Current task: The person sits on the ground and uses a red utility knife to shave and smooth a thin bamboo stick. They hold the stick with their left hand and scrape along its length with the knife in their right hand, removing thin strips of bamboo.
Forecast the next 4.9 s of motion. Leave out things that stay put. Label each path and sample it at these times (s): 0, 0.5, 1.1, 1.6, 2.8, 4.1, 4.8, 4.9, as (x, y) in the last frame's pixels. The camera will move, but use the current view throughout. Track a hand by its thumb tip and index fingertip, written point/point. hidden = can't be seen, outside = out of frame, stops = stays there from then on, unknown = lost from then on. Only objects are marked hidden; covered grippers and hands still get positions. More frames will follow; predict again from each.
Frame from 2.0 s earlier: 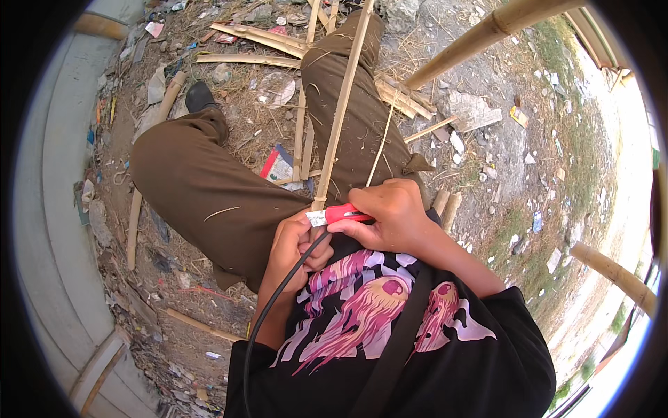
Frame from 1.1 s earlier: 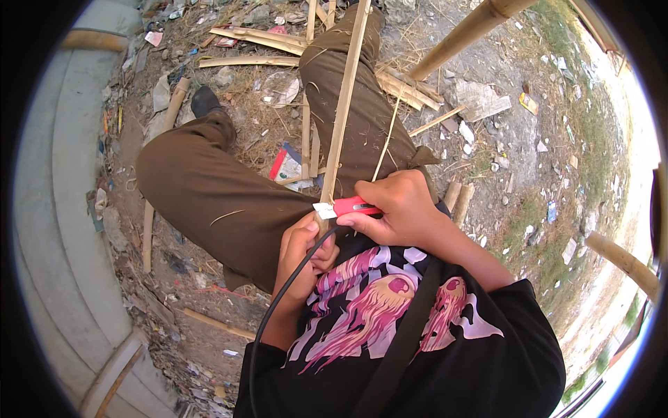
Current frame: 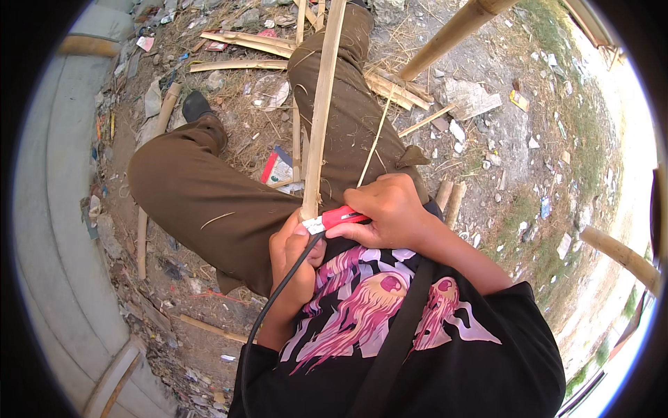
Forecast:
long thin bamboo stick: (323, 102) (363, 79) (350, 78) (339, 71) (310, 88) (298, 121) (320, 150) (308, 144)
red utility knife: (340, 216) (359, 202) (360, 176) (362, 134) (349, 59) (348, 95) (350, 77) (359, 72)
left hand: (298, 219)/(325, 223) (311, 219)/(336, 208) (312, 197)/(323, 220) (304, 203)/(316, 232) (283, 253)/(292, 276) (288, 251)/(296, 274) (296, 285)/(302, 307) (296, 279)/(303, 303)
right hand: (331, 239)/(364, 215) (342, 224)/(370, 205) (344, 197)/(379, 184) (343, 154)/(389, 141) (341, 70)/(374, 63) (334, 107)/(356, 107) (346, 81)/(358, 100) (352, 81)/(360, 98)

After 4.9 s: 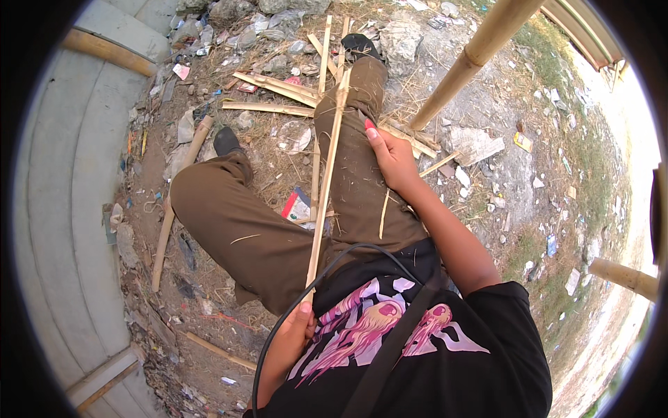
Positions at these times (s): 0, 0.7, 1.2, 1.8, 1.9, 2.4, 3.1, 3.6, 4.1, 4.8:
long thin bamboo stick: (326, 188) (329, 190) (322, 203) (355, 188) (348, 183) (341, 196) (356, 188) (342, 219) (342, 214) (339, 212)
red utility knife: (371, 126) (353, 157) (351, 155) (390, 138) (380, 134) (369, 135) (401, 144) (394, 167) (390, 172) (384, 173)
left hand: (307, 302)/(312, 324) (308, 295)/(311, 318) (298, 314)/(298, 333) (315, 305)/(311, 316) (316, 297)/(312, 308) (317, 298)/(318, 309) (306, 306)/(311, 324) (268, 303)/(267, 331) (273, 300)/(276, 325) (274, 300)/(276, 324)
right hand: (365, 135)/(372, 150) (353, 164)/(374, 163) (349, 163)/(371, 162) (377, 145)/(386, 153) (373, 139)/(380, 148) (368, 144)/(373, 146) (382, 158)/(408, 166) (400, 169)/(403, 173) (396, 171)/(396, 184) (386, 166)/(396, 187)

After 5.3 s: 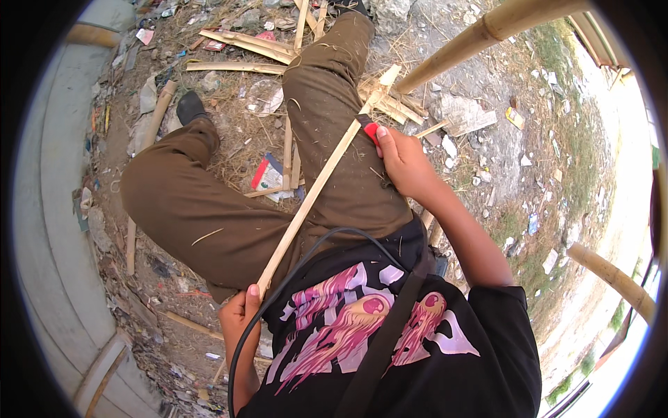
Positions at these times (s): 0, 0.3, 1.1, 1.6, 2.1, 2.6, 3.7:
long thin bamboo stick: (322, 180) (319, 182) (329, 164) (306, 148) (319, 132) (362, 112) (357, 103)
red utility knife: (374, 133) (368, 131) (374, 166) (384, 154) (354, 172) (361, 151) (374, 130)
left hand: (252, 288)/(258, 306) (252, 287)/(257, 307) (257, 280)/(264, 308) (279, 269)/(283, 266) (291, 246)/(299, 249) (320, 224)/(319, 240) (311, 232)/(313, 255)
right hand: (382, 130)/(372, 137) (374, 127)/(378, 147) (372, 155)/(393, 180) (371, 165)/(377, 166) (345, 186)/(354, 172) (362, 160)/(374, 155) (376, 137)/(389, 136)

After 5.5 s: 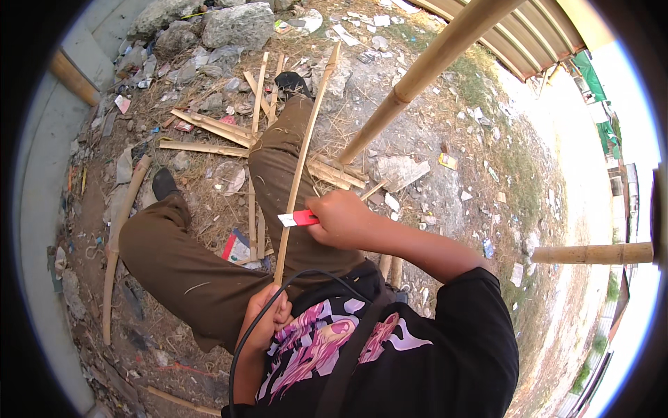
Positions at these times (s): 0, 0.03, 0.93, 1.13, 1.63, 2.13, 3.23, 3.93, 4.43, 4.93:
long thin bamboo stick: (302, 160) (300, 161) (278, 158) (276, 156) (301, 168) (285, 161) (283, 167) (266, 159) (289, 169) (278, 169)
red utility knife: (306, 217) (302, 229) (289, 200) (288, 201) (332, 112) (301, 173) (296, 218) (286, 255) (314, 224) (297, 282)
left hand: (277, 285)/(281, 307) (276, 285)/(281, 307) (263, 279)/(275, 301) (263, 281)/(274, 304) (279, 285)/(284, 306) (271, 283)/(279, 306) (271, 288)/(281, 299) (268, 286)/(278, 296) (282, 290)/(287, 298) (276, 292)/(286, 286)
right hand: (315, 215)/(322, 208) (311, 227)/(317, 218) (295, 203)/(306, 199) (294, 206)/(306, 200) (331, 124)/(337, 129) (306, 176)/(315, 173) (296, 226)/(307, 221) (294, 254)/(301, 244) (311, 233)/(323, 232) (302, 282)/(307, 274)

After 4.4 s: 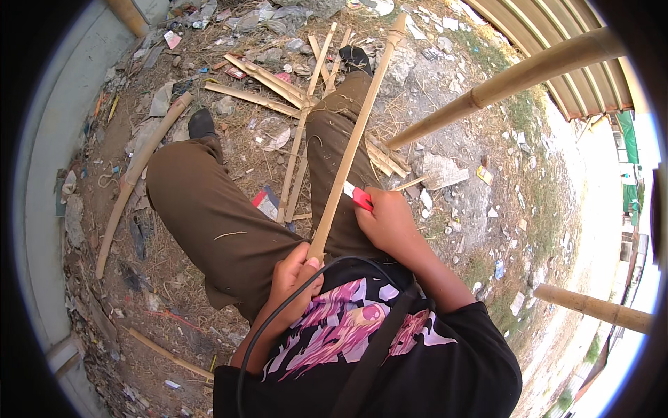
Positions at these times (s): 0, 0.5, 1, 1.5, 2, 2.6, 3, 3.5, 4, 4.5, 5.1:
long thin bamboo stick: (356, 136) (345, 133) (342, 135) (352, 138) (343, 138) (365, 142) (334, 118) (328, 116) (368, 120) (355, 121) (345, 120)
red utility knife: (362, 199) (330, 253) (330, 249) (387, 165) (333, 226) (409, 88) (359, 103) (314, 223) (379, 122) (350, 196) (327, 219)
left hand: (317, 257)/(320, 268) (310, 259)/(321, 255) (311, 257)/(319, 262) (312, 259)/(318, 266) (311, 256)/(318, 264) (317, 265)/(320, 273) (292, 247)/(299, 268) (286, 239)/(302, 269) (308, 254)/(313, 283) (306, 251)/(325, 259) (307, 244)/(313, 260)
right hand: (358, 206)/(368, 209) (335, 254)/(343, 247) (335, 249)/(341, 241) (378, 173)/(386, 176) (339, 228)/(345, 220) (400, 94)/(404, 105) (349, 112)/(355, 120) (318, 227)/(328, 220) (373, 129)/(381, 137) (341, 200)/(352, 204) (333, 221)/(345, 217)

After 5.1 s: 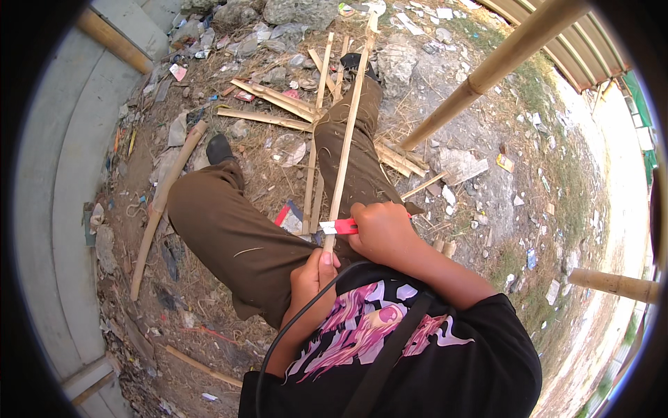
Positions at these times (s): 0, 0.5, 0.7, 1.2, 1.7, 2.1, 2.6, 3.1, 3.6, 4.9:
long thin bamboo stick: (350, 130) (357, 147) (358, 152) (372, 145) (355, 131) (364, 135) (343, 121) (325, 183) (336, 221) (348, 223)
red utility knife: (345, 227) (371, 129) (376, 107) (419, 109) (400, 107) (397, 98) (404, 112) (390, 129) (370, 185) (373, 168)
left hand: (327, 253)/(335, 267) (336, 257)/(337, 270) (338, 259)/(337, 270) (338, 258)/(339, 272) (322, 252)/(336, 264) (326, 256)/(338, 270) (312, 259)/(329, 276) (287, 296)/(297, 326) (291, 309)/(298, 338) (302, 320)/(312, 337)
right hand: (352, 228)/(363, 223) (378, 139)/(387, 141) (384, 115)/(391, 118) (403, 99)/(425, 109) (400, 110)/(397, 115) (395, 99)/(400, 105) (413, 84)/(387, 122) (393, 132)/(391, 141) (376, 188)/(384, 190) (375, 170)/(384, 177)

